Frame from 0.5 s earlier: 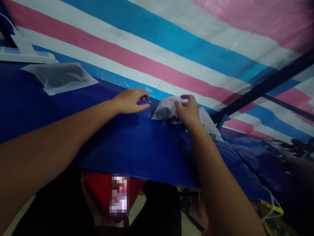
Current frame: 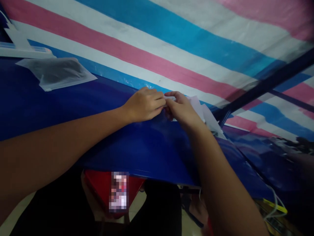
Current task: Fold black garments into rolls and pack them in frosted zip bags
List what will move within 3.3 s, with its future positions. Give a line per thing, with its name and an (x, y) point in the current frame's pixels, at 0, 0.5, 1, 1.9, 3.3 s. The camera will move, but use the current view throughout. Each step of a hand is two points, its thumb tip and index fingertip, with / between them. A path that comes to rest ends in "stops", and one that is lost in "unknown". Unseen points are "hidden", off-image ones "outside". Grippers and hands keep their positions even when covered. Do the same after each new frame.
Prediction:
frosted zip bag with black garment: (167, 104) (167, 103) (171, 115) (164, 133) (155, 132)
left hand: (162, 106)/(160, 106) (160, 108)/(161, 110) (183, 142)/(175, 145) (170, 115)/(161, 122) (162, 116)/(158, 118)
right hand: (162, 100)/(165, 95) (169, 105)/(172, 96) (187, 106)/(186, 103) (163, 106)/(165, 99) (121, 191)/(126, 172)

